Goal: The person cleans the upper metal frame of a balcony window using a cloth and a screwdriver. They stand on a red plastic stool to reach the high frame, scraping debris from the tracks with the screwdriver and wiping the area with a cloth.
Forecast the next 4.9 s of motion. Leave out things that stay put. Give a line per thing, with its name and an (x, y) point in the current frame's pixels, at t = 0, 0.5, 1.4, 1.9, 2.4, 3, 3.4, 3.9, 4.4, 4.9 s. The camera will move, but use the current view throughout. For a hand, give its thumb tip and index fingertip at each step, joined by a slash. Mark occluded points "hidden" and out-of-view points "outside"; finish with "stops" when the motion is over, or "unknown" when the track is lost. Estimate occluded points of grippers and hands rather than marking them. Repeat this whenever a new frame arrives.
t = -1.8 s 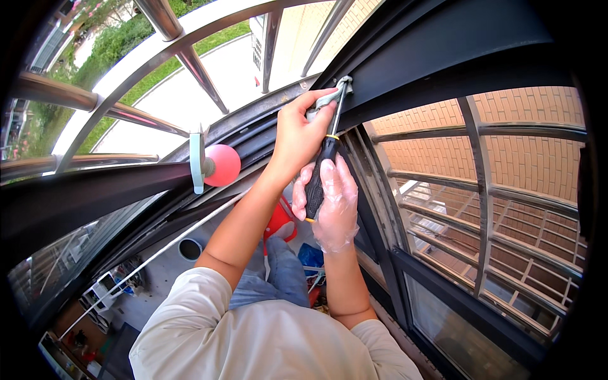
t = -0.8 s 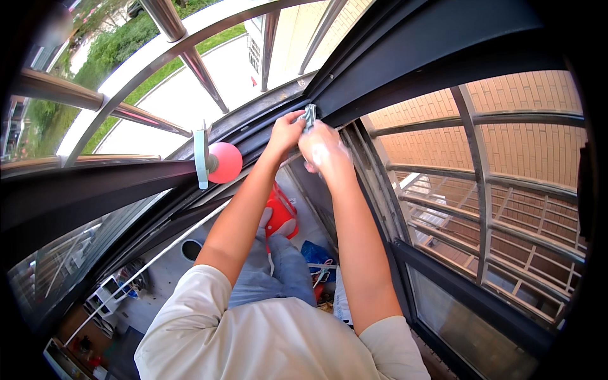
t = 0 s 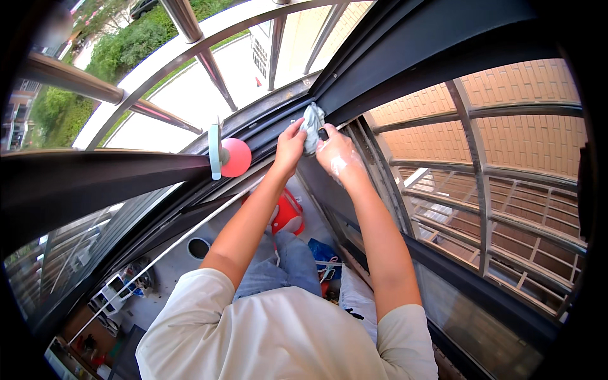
black and yellow screwdriver: (321, 131) (295, 143) (299, 140) (265, 164) (294, 177) (320, 149) (311, 152) (224, 130) (372, 190) (397, 217)
grey-green cleaning cloth: (313, 125) (292, 135) (298, 129) (262, 147) (290, 168) (294, 162) (274, 180) (236, 213) (232, 194) (241, 152)
pink spray bottle: (229, 157) (229, 157) (229, 157) (229, 157) (229, 157) (229, 157) (229, 157) (224, 159) (323, 193) (357, 216)
left hand: (305, 132)/(304, 119) (285, 150)/(283, 136) (291, 147)/(289, 134) (265, 166)/(265, 157) (279, 166)/(285, 161) (285, 183)/(287, 177) (272, 181)/(271, 171) (228, 208)/(231, 200) (227, 193)/(227, 181) (238, 162)/(241, 152)
right hand: (320, 143)/(325, 128) (296, 159)/(301, 139) (296, 158)/(305, 137) (275, 175)/(269, 156) (293, 196)/(296, 174) (298, 164)/(308, 159) (291, 172)/(298, 165) (213, 158)/(226, 125) (339, 211)/(345, 179) (371, 230)/(378, 208)

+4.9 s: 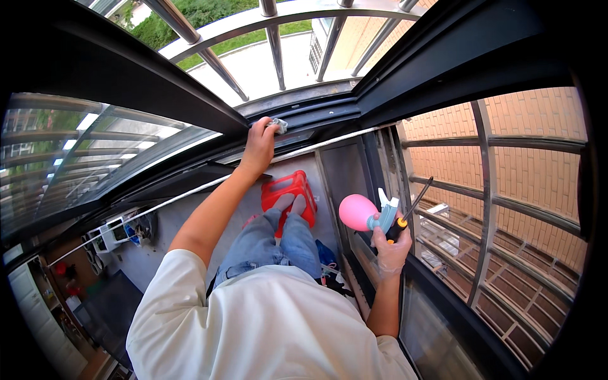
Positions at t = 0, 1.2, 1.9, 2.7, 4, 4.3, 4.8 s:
black and yellow screwdriver: (402, 222) (388, 217) (390, 226) (379, 239) (370, 250) (367, 252) (362, 253)
grey-green cleaning cloth: (278, 125) (280, 127) (335, 113) (338, 110) (327, 110) (325, 111) (316, 111)
pink spray bottle: (366, 214) (354, 213) (357, 219) (349, 228) (343, 237) (342, 239) (337, 240)
left hand: (273, 134)/(278, 125) (271, 129)/(272, 127) (322, 113)/(328, 106) (343, 102)/(350, 102) (329, 106)/(343, 107) (335, 103)/(341, 105) (307, 118)/(307, 114)
right hand: (375, 228)/(387, 209) (365, 224)/(375, 204) (365, 231)/(376, 214) (357, 242)/(369, 225) (349, 253)/(361, 234) (346, 257)/(359, 239) (343, 259)/(354, 239)

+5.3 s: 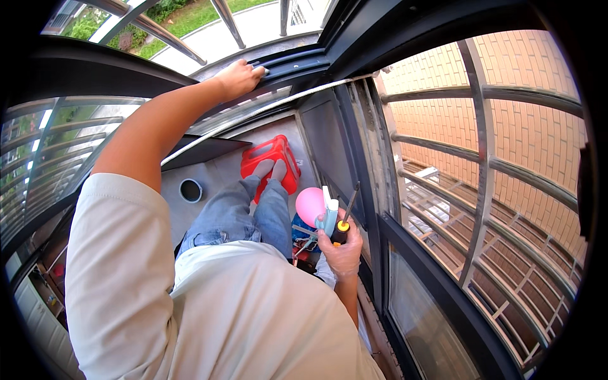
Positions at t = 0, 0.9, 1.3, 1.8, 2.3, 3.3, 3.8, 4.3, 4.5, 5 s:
black and yellow screwdriver: (343, 226) (343, 217) (348, 216) (343, 218) (344, 214) (342, 216) (334, 205) (327, 200) stops
grey-green cleaning cloth: (263, 71) (224, 32) (208, 18) (209, 31) (296, 45) (260, 31) (262, 63) hidden hidden hidden
pink spray bottle: (315, 208) (317, 209) (322, 206) (319, 209) (321, 203) (319, 208) (309, 194) (304, 190) stops
left hand: (253, 82)/(251, 78) (222, 43)/(219, 43) (217, 17)/(207, 19) (218, 8)/(206, 15) (291, 60)/(290, 49) (251, 33)/(258, 23) (251, 70)/(259, 63) (257, 69)/(263, 65) (259, 64)/(266, 59) (275, 59)/(281, 57)
right hand: (320, 231)/(332, 209) (323, 226)/(333, 205) (327, 222)/(339, 204) (325, 225)/(335, 206) (326, 221)/(337, 200) (325, 224)/(335, 205) (317, 214)/(326, 191) (310, 213)/(319, 189) stops

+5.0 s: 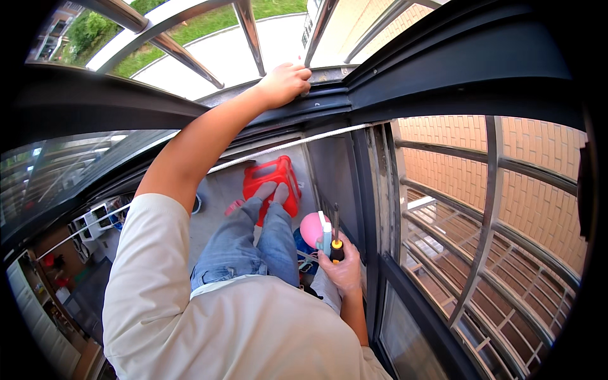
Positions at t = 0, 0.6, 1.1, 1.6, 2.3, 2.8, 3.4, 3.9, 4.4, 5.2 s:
black and yellow screwdriver: (336, 243) (334, 251) (334, 247) (335, 248) (326, 247) (328, 244) (324, 243) (321, 246) (324, 249) (326, 252)
grey-green cleaning cloth: hidden (327, 86) (318, 90) (293, 90) (284, 93) (269, 96) (252, 100) (266, 99) (279, 97) (295, 44)
pink spray bottle: (316, 231) (315, 237) (315, 235) (315, 235) (307, 235) (310, 231) (307, 232) (304, 234) (305, 237) (311, 238)
left hand: (298, 91)/(304, 91) (318, 84)/(328, 80) (307, 83)/(320, 84) (272, 93)/(291, 87) (268, 103)/(280, 91) (271, 102)/(283, 90) (246, 112)/(261, 99) (253, 110)/(257, 104) (306, 102)/(308, 95) (299, 37)/(292, 39)
right hand: (321, 252)/(332, 230) (320, 257)/(329, 236) (318, 255)/(328, 234) (319, 256)/(327, 235) (312, 256)/(319, 234) (314, 253)/(322, 230) (311, 251)/(318, 229) (307, 256)/(314, 233) (311, 257)/(317, 235) (314, 261)/(322, 239)

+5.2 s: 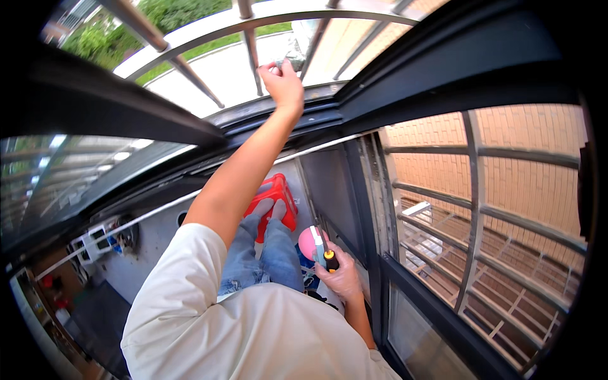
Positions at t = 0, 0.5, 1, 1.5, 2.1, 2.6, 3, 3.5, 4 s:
black and yellow screwdriver: (329, 255) (341, 248) (314, 109) (298, 87) (293, 92) (365, 197) (351, 264) (345, 260) (342, 239)
grey-green cleaning cloth: (288, 66) (282, 72) (192, 200) (178, 213) (193, 210) (273, 182) (308, 188) (311, 187) (309, 172)
pink spray bottle: (313, 244) (320, 242) (290, 137) (281, 125) (279, 129) (284, 122) stops
left hand: (291, 58)/(284, 61) (280, 71)/(275, 71) (186, 203)/(187, 199) (171, 217)/(173, 212) (188, 209)/(188, 207) (257, 183)/(267, 173) (304, 192)/(307, 177) (305, 187)/(306, 179) (307, 169)/(314, 162)
right hand: (318, 264)/(324, 243) (327, 258)/(337, 237) (297, 133)/(300, 117) (280, 107)/(285, 96) (287, 108)/(302, 86) (342, 219)/(346, 211) (337, 276)/(338, 271) (332, 273)/(332, 265) (333, 253)/(333, 245)

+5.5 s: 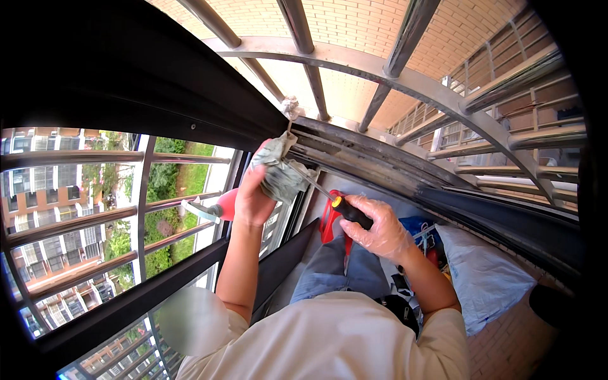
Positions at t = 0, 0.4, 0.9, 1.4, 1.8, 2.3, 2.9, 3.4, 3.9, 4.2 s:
black and yellow screwdriver: (337, 202) (355, 163) (360, 161) (337, 186) (328, 177) (321, 148) (327, 187) (313, 175) (312, 168) (307, 169)
grey-green cleaning cloth: (280, 169) (303, 181) (320, 208) (322, 206) (314, 201) (311, 186) (296, 162) (289, 155) (292, 146) (289, 152)
left hand: (261, 163)/(276, 145) (275, 160)/(306, 155) (293, 187)/(302, 182) (323, 219)/(326, 203) (319, 212)/(314, 204) (307, 183)/(310, 176) (291, 162)/(287, 155) (283, 157)/(279, 147) (291, 154)/(286, 147) (286, 153)/(282, 148)
right hand: (343, 224)/(347, 199) (344, 191)/(349, 172) (336, 204)/(346, 180) (329, 210)/(333, 188) (325, 202)/(321, 169) (321, 167)/(324, 144) (330, 201)/(331, 191) (314, 188)/(319, 189) (313, 182)/(319, 187) (309, 180)/(314, 187)

